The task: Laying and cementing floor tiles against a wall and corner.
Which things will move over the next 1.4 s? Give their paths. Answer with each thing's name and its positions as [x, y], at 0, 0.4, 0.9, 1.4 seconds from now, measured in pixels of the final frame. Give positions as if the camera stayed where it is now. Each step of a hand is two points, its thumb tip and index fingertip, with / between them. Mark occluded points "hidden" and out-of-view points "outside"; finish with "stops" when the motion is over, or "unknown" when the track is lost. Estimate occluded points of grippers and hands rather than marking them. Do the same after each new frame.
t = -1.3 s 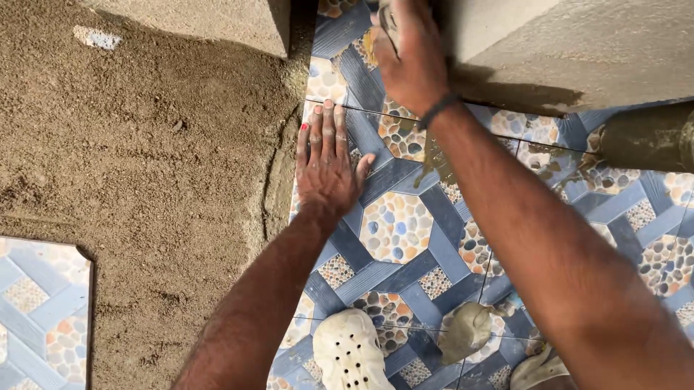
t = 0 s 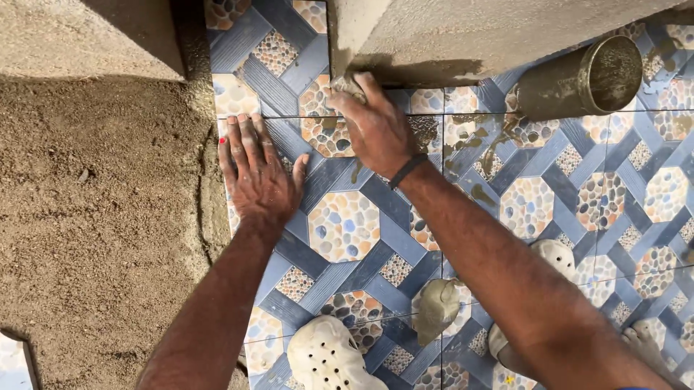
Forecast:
cement-stained yellow sponge: [348, 89] [375, 92] [368, 88] [336, 84]
right hand: [351, 114]/[334, 96] [375, 117]/[358, 103] [370, 115]/[353, 97] [343, 114]/[321, 89]

